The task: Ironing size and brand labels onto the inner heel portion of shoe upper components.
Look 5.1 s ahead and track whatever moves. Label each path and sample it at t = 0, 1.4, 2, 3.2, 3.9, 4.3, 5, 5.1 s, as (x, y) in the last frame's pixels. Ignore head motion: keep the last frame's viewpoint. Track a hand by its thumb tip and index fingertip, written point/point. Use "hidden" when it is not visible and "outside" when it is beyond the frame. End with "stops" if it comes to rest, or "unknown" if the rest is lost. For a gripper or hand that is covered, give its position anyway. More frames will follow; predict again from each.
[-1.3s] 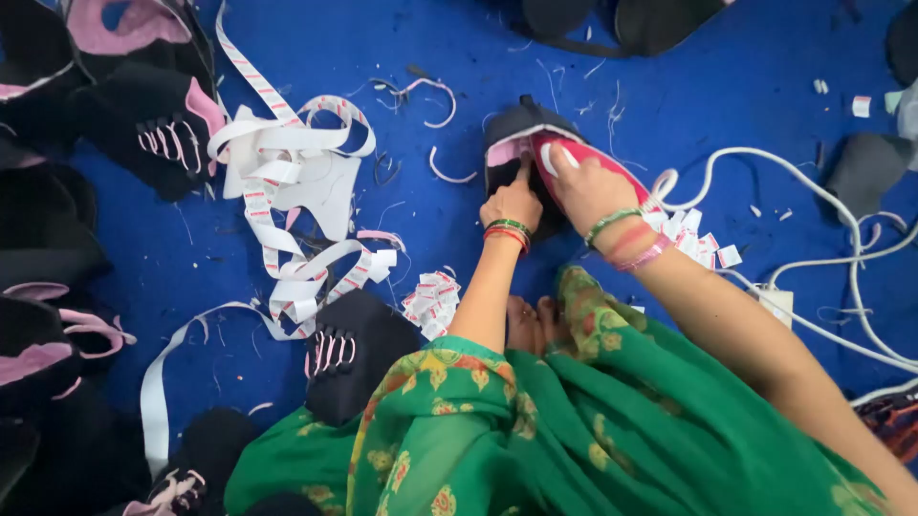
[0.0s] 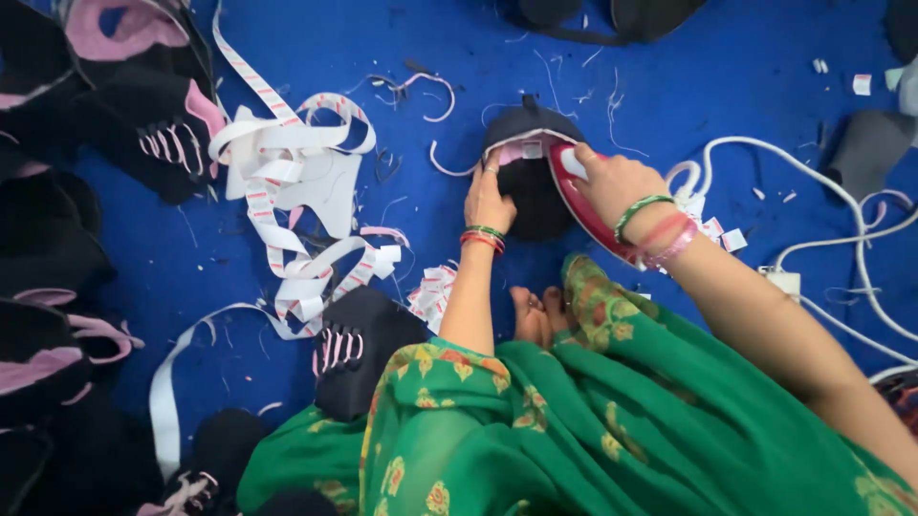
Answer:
red and white electric iron: (595, 204) (584, 188) (628, 232) (631, 128) (635, 109) stops
black shoe upper with pink lining: (155, 132) (155, 132) (155, 132) (128, 138) (534, 187) (526, 190) (541, 190) (541, 189)
left hand: (500, 197)/(495, 140) (506, 198)/(498, 148) (485, 186)/(493, 145) (141, 116)/(121, 90) (507, 193)/(522, 172) (506, 219)/(493, 167) (518, 198)/(515, 181) (510, 198)/(511, 183)
right hand: (573, 174)/(579, 143) (564, 153)/(572, 117) (594, 193)/(599, 161) (621, 168)/(642, 133) (544, 237)/(538, 198) (538, 243)/(534, 201) (654, 197)/(666, 184) (653, 199)/(661, 192)

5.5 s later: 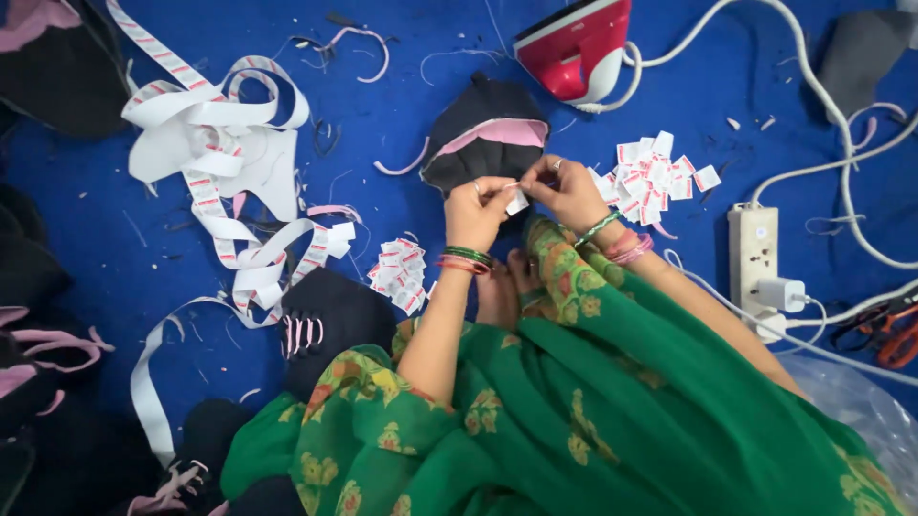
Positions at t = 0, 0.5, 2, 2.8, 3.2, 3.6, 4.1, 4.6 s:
red and white electric iron: (577, 52) (577, 52) (577, 52) (577, 52) (582, 57) (538, 184) (540, 173) (502, 172)
black shoe upper with pink lining: (488, 151) (488, 151) (475, 145) (477, 136) (480, 139) (477, 138) (468, 146) (462, 146)
small white printed label: (516, 201) (506, 170) (467, 123) (465, 115) (467, 122) (472, 121) (467, 120) hidden
left hand: (511, 188)/(514, 183) (495, 161)/(500, 156) (459, 135)/(455, 120) (462, 162)/(462, 113) (464, 168)/(462, 118) (465, 168)/(468, 116) (437, 165)/(445, 144) (447, 165)/(420, 122)
right hand: (525, 187)/(529, 181) (515, 173)/(516, 154) (492, 186)/(472, 129) (519, 154)/(528, 120) (578, 82)/(614, 53) (513, 175)/(525, 128) (505, 147)/(522, 109) (476, 160)/(484, 116)

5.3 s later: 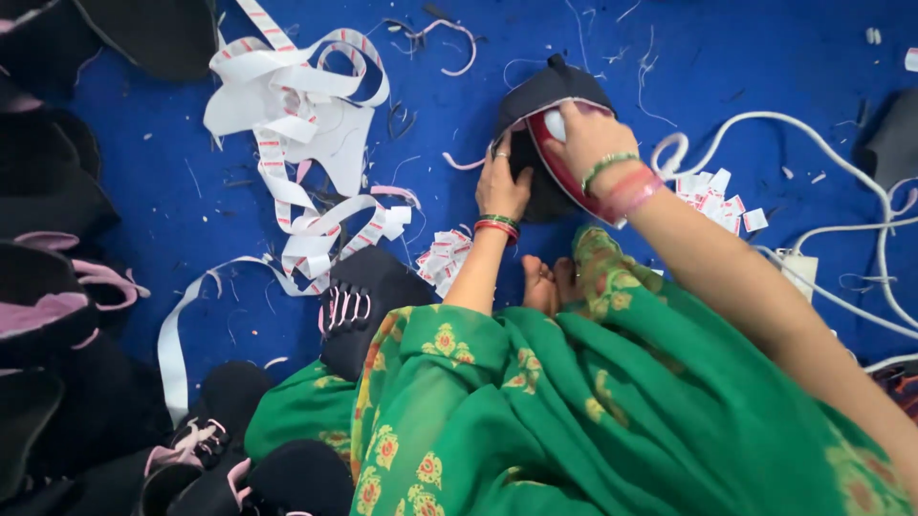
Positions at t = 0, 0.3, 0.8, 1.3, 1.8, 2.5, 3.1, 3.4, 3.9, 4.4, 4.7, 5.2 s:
red and white electric iron: (577, 161) (599, 160) (584, 167) (574, 158) (660, 193) (688, 65) (677, 66) (687, 75) (682, 62) stops
black shoe upper with pink lining: (545, 140) (544, 145) (545, 143) (541, 141) (431, 66) hidden hidden hidden hidden hidden hidden hidden
black shoe upper with pink lining: (151, 29) (151, 29) (151, 29) (151, 29) (151, 29) outside (138, 131) (170, 120) (553, 150) (541, 134) (549, 126) (554, 131)
small white printed label: hidden hidden hidden hidden hidden hidden hidden hidden hidden (452, 237) (460, 220) (562, 127)
left hand: (528, 169)/(506, 125) (526, 167)/(503, 127) (528, 171)/(503, 131) (527, 169)/(505, 128) (426, 18)/(428, 6) outside/(60, 3) (109, 178)/(92, 172) (135, 152)/(120, 137) (522, 201)/(505, 191) (460, 246)/(452, 236) (456, 221)/(446, 219) (555, 109)/(560, 108)
right hand: (547, 143)/(566, 112) (560, 143)/(576, 113) (553, 151)/(574, 124) (545, 139)/(560, 106) (626, 171)/(665, 171) (687, 109)/(694, 108) (667, 118)/(682, 95) (686, 138)/(710, 107) (603, 173)/(632, 135) (533, 194)/(528, 136) (552, 192)/(537, 141) (559, 187)/(548, 141)

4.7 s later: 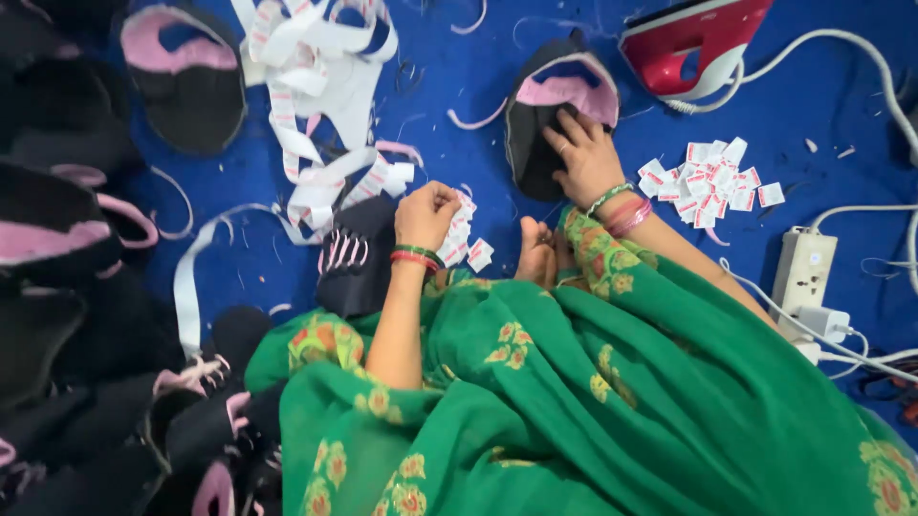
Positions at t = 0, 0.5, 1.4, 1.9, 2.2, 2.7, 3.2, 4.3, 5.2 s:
red and white electric iron: (691, 50) (691, 50) (691, 50) (691, 50) (691, 50) (669, 105) (611, 153) (633, 157) (625, 169)
small white printed label: (463, 206) (569, 121) (561, 96) (559, 103) (560, 102) (560, 104) hidden (556, 107) (556, 107)
left hand: (460, 206)/(451, 204) (565, 101)/(570, 100) (541, 135)/(553, 102) (540, 154)/(551, 104) (540, 157)/(550, 99) (538, 156)/(550, 104) (545, 157)/(552, 108) (534, 160)/(521, 114) (534, 165)/(523, 120)
right hand: (557, 183)/(545, 132) (563, 179)/(556, 133) (562, 177)/(569, 104) (562, 177)/(568, 100) (637, 158)/(670, 146) (674, 106)/(719, 74) (575, 130)/(597, 91) (598, 132)/(607, 93) (597, 136)/(614, 102)

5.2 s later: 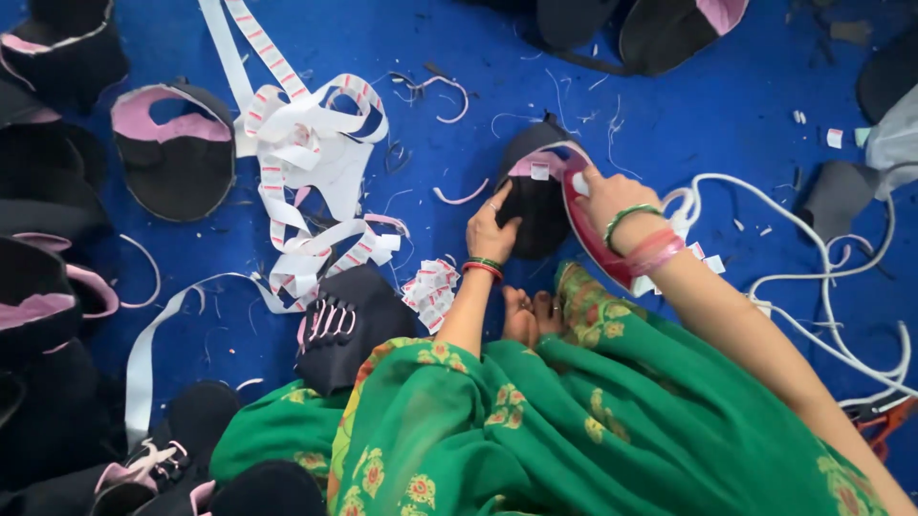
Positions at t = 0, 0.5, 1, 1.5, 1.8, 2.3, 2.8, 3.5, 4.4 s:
red and white electric iron: (602, 222) (581, 210) (584, 206) (595, 238) (570, 201) (577, 202) (647, 194) (665, 138) (664, 145)
black shoe upper with pink lining: (536, 186) (541, 184) (540, 181) (537, 191) (534, 184) (537, 179) outside hidden hidden
black shoe upper with pink lining: (174, 151) (174, 151) (174, 151) (174, 151) (174, 151) (174, 151) (174, 151) (157, 110) (514, 195)
left hand: (519, 221)/(508, 182) (521, 220)/(512, 179) (520, 222)/(512, 175) (516, 223)/(508, 179) (521, 229)/(511, 182) (525, 218)/(521, 164) outside (166, 141)/(155, 152) (469, 322)/(456, 317)
right hand: (576, 194)/(588, 167) (558, 194)/(559, 164) (558, 189)/(569, 159) (567, 208)/(578, 182) (548, 178)/(559, 150) (554, 186)/(569, 158) (644, 178)/(665, 163) (655, 169)/(667, 141) (538, 226)/(549, 192)

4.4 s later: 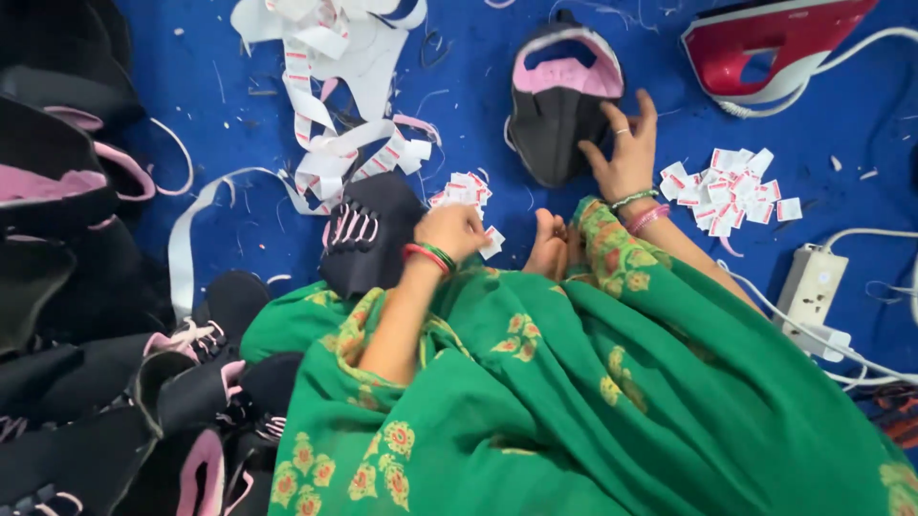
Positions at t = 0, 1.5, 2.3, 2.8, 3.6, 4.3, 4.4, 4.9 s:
red and white electric iron: (767, 52) (767, 52) (767, 52) (767, 52) (767, 52) (626, 123) (639, 115) (640, 125)
black shoe upper with pink lining: (564, 103) (580, 77) (571, 84) (567, 86) (554, 90) (562, 92) (568, 91) (570, 89)
small white printed label: (479, 215) (575, 67) (568, 69) (563, 74) (550, 73) (561, 73) (563, 74) (569, 69)
left hand: (489, 243)/(476, 235) (555, 114)/(568, 77) (552, 117)/(559, 72) (551, 121)/(555, 78) (536, 112)/(548, 74) (547, 128)/(558, 73) (551, 125)/(562, 72) (552, 120)/(560, 71)
right hand: (585, 145)/(607, 104) (565, 149)/(576, 77) (566, 148)/(567, 72) (563, 148)/(572, 66) (693, 130)/(725, 128) (600, 116)/(615, 70) (591, 115)/(598, 80) (615, 103)/(629, 56)

